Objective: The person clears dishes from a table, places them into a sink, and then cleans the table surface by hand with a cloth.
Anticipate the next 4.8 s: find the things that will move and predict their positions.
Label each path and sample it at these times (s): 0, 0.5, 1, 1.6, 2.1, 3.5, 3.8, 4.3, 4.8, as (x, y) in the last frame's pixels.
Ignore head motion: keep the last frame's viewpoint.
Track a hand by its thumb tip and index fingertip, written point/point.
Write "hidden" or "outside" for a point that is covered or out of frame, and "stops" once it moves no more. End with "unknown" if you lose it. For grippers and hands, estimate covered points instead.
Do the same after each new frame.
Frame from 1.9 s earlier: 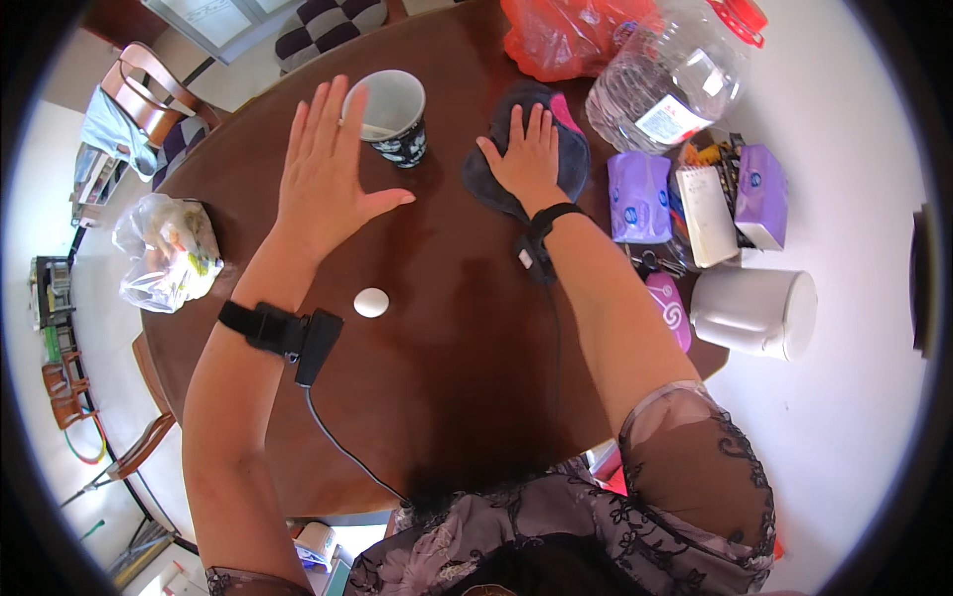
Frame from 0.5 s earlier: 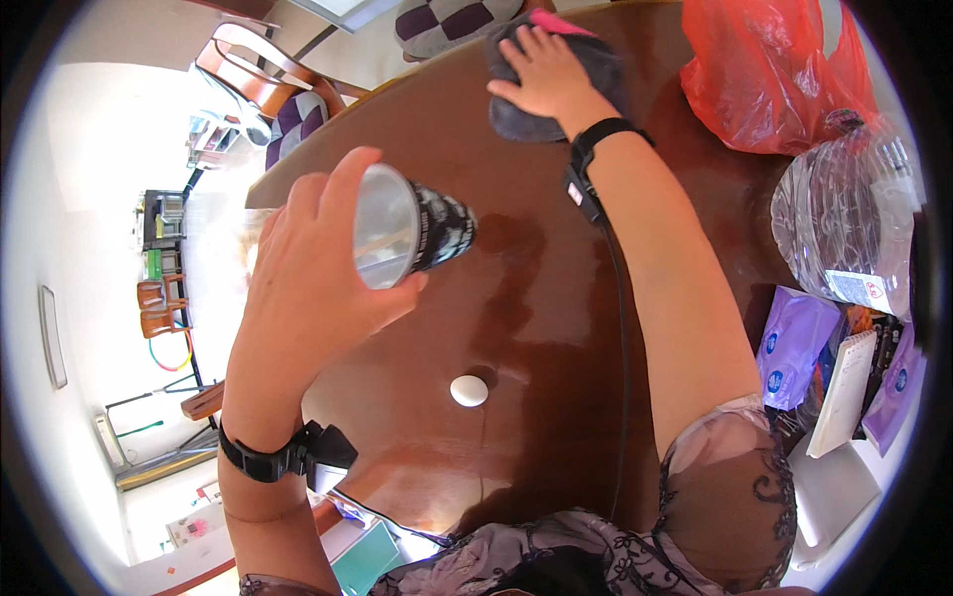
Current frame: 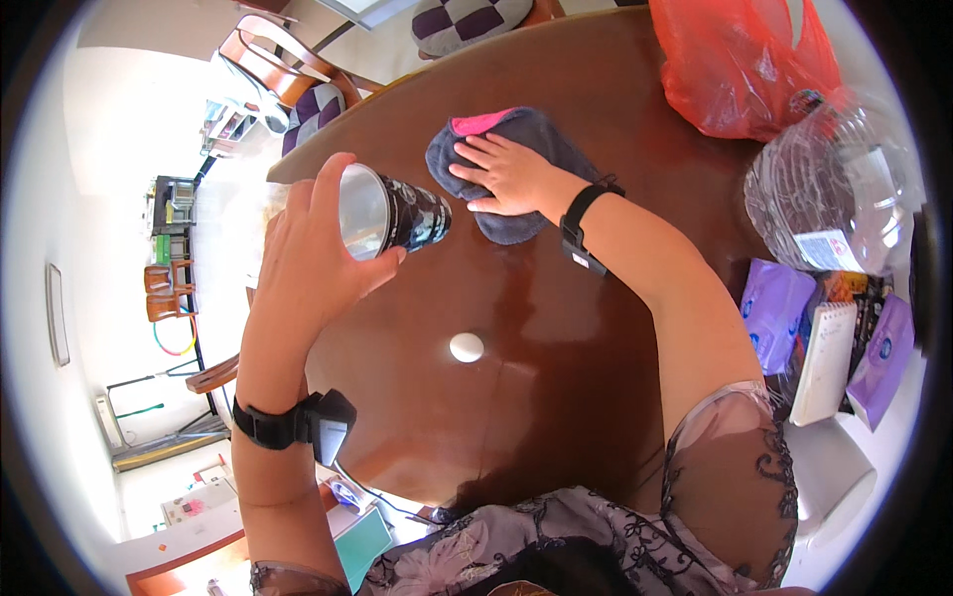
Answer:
black patterned paper cup: (390, 213) (383, 345) (557, 343) (716, 505) stops
grey and pink cleaning cloth: (509, 171) (536, 349) (508, 487) (553, 488) (565, 488) (510, 463) (459, 470) (554, 475) (514, 497)
left hand: (385, 253)/(348, 158) (402, 326)/(367, 247) (555, 343)/(571, 265) (603, 479)/(629, 477) (558, 498)/(576, 483) (526, 474)/(534, 451) (484, 485)/(477, 456) (571, 498)/(591, 475) (519, 523)/(539, 497)
right hand: (473, 206)/(455, 167) (510, 373)/(497, 333) (484, 505)/(472, 474) (531, 511)/(514, 492) (500, 519)/(517, 495) (510, 471)/(527, 445) (463, 487)/(468, 458) unknown

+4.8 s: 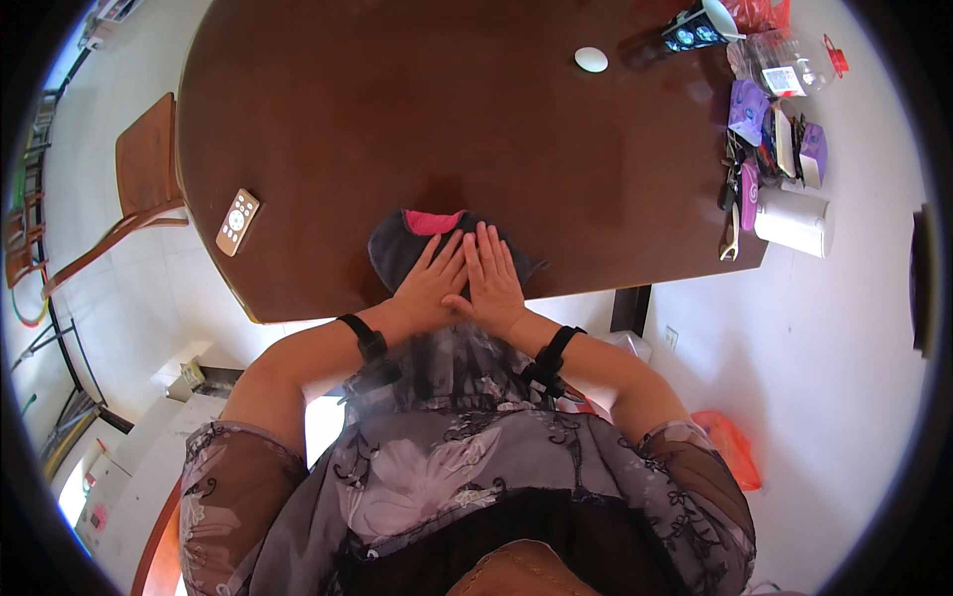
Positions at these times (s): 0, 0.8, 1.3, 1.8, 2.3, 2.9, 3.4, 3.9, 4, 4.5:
grey and pink cleaning cloth: (450, 259) (438, 150) (414, 99) (445, 211) (421, 100) (444, 92) (414, 182) (404, 255) (406, 243) (399, 271)
left hand: (473, 303)/(480, 247) (471, 166)/(454, 93) (454, 115)/(427, 44) (468, 245)/(467, 167) (459, 122)/(449, 38) (477, 110)/(449, 40) (447, 203)/(410, 148) (442, 300)/(406, 242) (425, 279)/(400, 228) (361, 263)/(371, 240)
right hand: (445, 294)/(474, 230) (443, 128)/(458, 80) (422, 78)/(438, 31) (450, 213)/(478, 160) (427, 79)/(453, 24) (447, 67)/(468, 20) (418, 172)/(419, 124) (413, 272)/(408, 221) (421, 258)/(414, 209) (428, 285)/(407, 262)

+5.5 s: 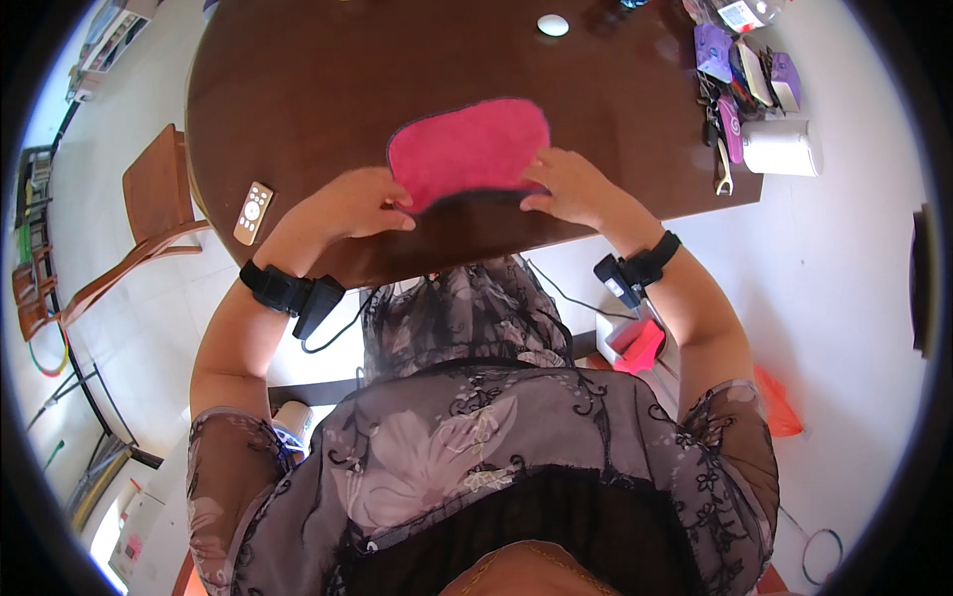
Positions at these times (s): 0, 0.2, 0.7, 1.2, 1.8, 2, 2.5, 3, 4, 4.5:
grey and pink cleaning cloth: (468, 152) (461, 167) (453, 174) (452, 110) (490, 60) outside (496, 8) (543, 88) (507, 238) (529, 234)
white egg: (552, 25) (552, 25) (552, 23) (693, 97) (781, 139) stops
small gold remote control: (253, 213) (253, 213) (253, 213) (253, 213) (253, 213) (253, 213) (253, 213) (253, 213) (253, 213) (501, 156)
left hand: (403, 211)/(403, 196) (433, 204)/(434, 163) (486, 216)/(487, 152) (490, 153)/(486, 86) (489, 92)/(473, 26) (503, 33)/outside (521, 4)/outside (535, 119)/(535, 54) (465, 255)/(466, 215) (448, 176)/(437, 160)
right hand: (530, 189)/(527, 171) (537, 159)/(542, 144) (542, 45)/(543, 14) (681, 97)/(708, 68) (488, 60)/(504, 10) outside outside (525, 89)/(547, 40) (484, 250)/(494, 194) (510, 250)/(521, 190)

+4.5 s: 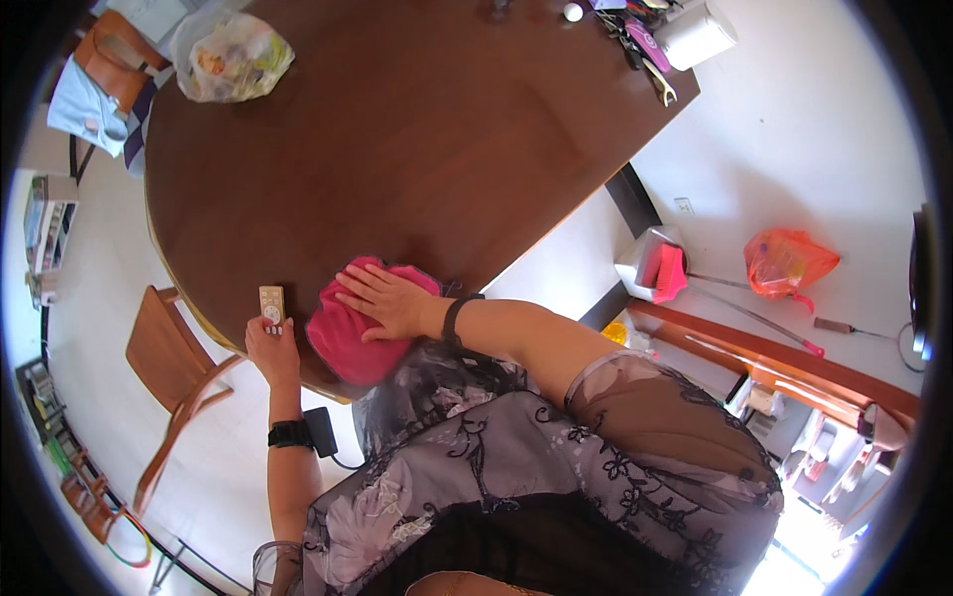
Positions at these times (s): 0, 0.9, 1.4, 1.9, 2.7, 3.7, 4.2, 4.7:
grey and pink cleaning cloth: (372, 320) (332, 341) (350, 277) (374, 276) (407, 238) (353, 228) (381, 157) (380, 139)
small gold remote control: (271, 310) (676, 261) stops
left hand: (289, 318)/(271, 317) (352, 371)/(317, 327) (350, 300)/(317, 251) (378, 294)/(360, 244) (413, 235)/(384, 181) (357, 235)/(344, 181) (370, 141)/(372, 103) (349, 135)/(341, 110)
right hand: (365, 342)/(340, 293) (328, 349)/(310, 311) (343, 282)/(357, 233) (364, 271)/(384, 229) (396, 232)/(401, 185) (342, 217)/(368, 174) (373, 143)/(417, 116) (347, 110)/(369, 77)

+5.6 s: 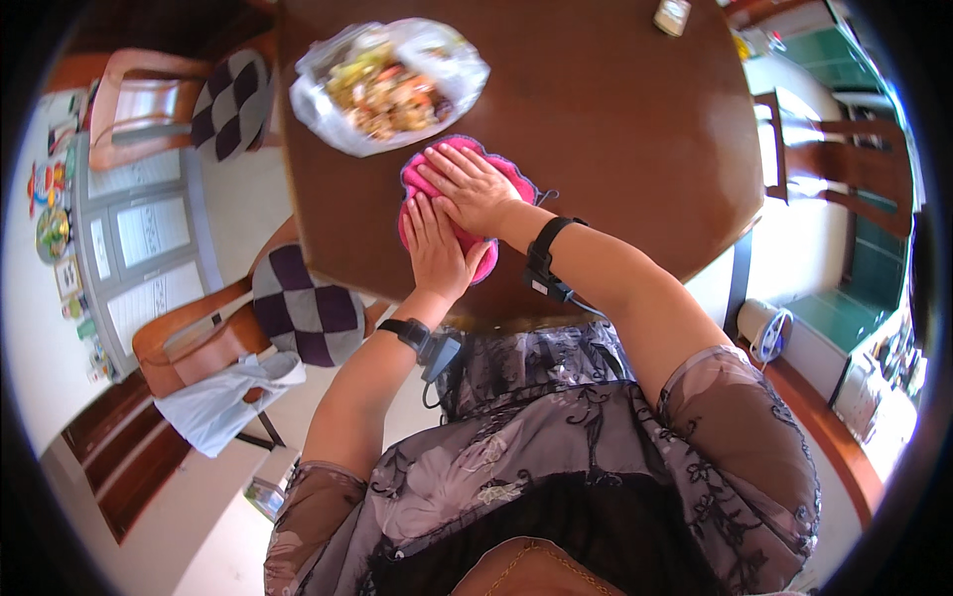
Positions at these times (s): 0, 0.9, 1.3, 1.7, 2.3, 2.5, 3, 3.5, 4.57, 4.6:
grey and pink cleaning cloth: (466, 206) (511, 158) (556, 249) (521, 281) (500, 291) (567, 292) (720, 248) (505, 250) (606, 198) (551, 218)
left hand: (487, 240)/(433, 196) (533, 202)/(499, 139) (558, 315)/(553, 253) (489, 324)/(510, 300) (401, 336)/(404, 308) (414, 307)/(413, 278) (417, 307)/(414, 281) (424, 315)/(420, 291) (446, 304)/(457, 281) (436, 297)/(461, 276)
right hand: (439, 199)/(424, 164) (499, 151)/(496, 109) (542, 281)/(543, 217) (512, 324)/(499, 268) (501, 328)/(482, 321) (573, 325)/(550, 323) (713, 232)/(720, 229) (516, 296)/(496, 282) (608, 164)/(600, 162) (569, 185)/(561, 179)

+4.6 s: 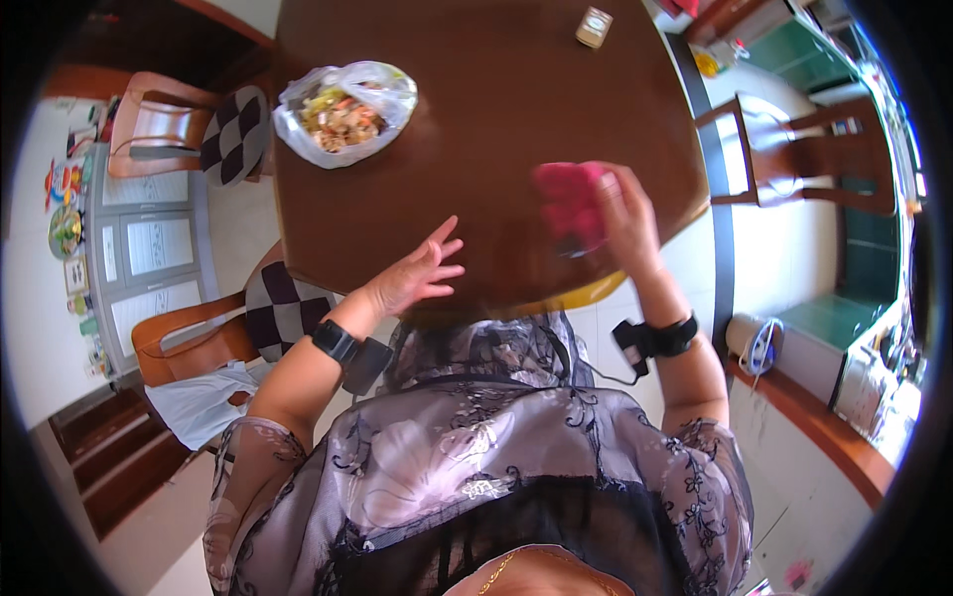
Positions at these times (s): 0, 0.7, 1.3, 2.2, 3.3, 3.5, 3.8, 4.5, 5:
grey and pink cleaning cloth: (575, 206) (353, 238) (319, 91) (458, 161) (438, 71) (497, 175) (456, 200) (510, 233) (285, 127)
clear plastic bag of food scraps: (344, 113) (442, 114) (430, 103) (560, 184) (664, 263) (657, 254) (634, 246) (627, 246) (644, 266)
left hand: (428, 244)/(452, 234) (350, 220)/(358, 222) (315, 102)/(306, 78) (457, 175)/(465, 144) (451, 93)/(455, 54) (488, 204)/(512, 171) (435, 207)/(462, 197) (490, 247)/(513, 228) (289, 126)/(281, 101)
right hand: (607, 182)/(596, 174) (430, 95)/(476, 92) (502, 63)/(493, 79) (760, 217)/(744, 215) (801, 369)/(799, 344) (804, 344)/(791, 346) (795, 324)/(783, 322) (786, 326)/(774, 299) (788, 352)/(780, 323)

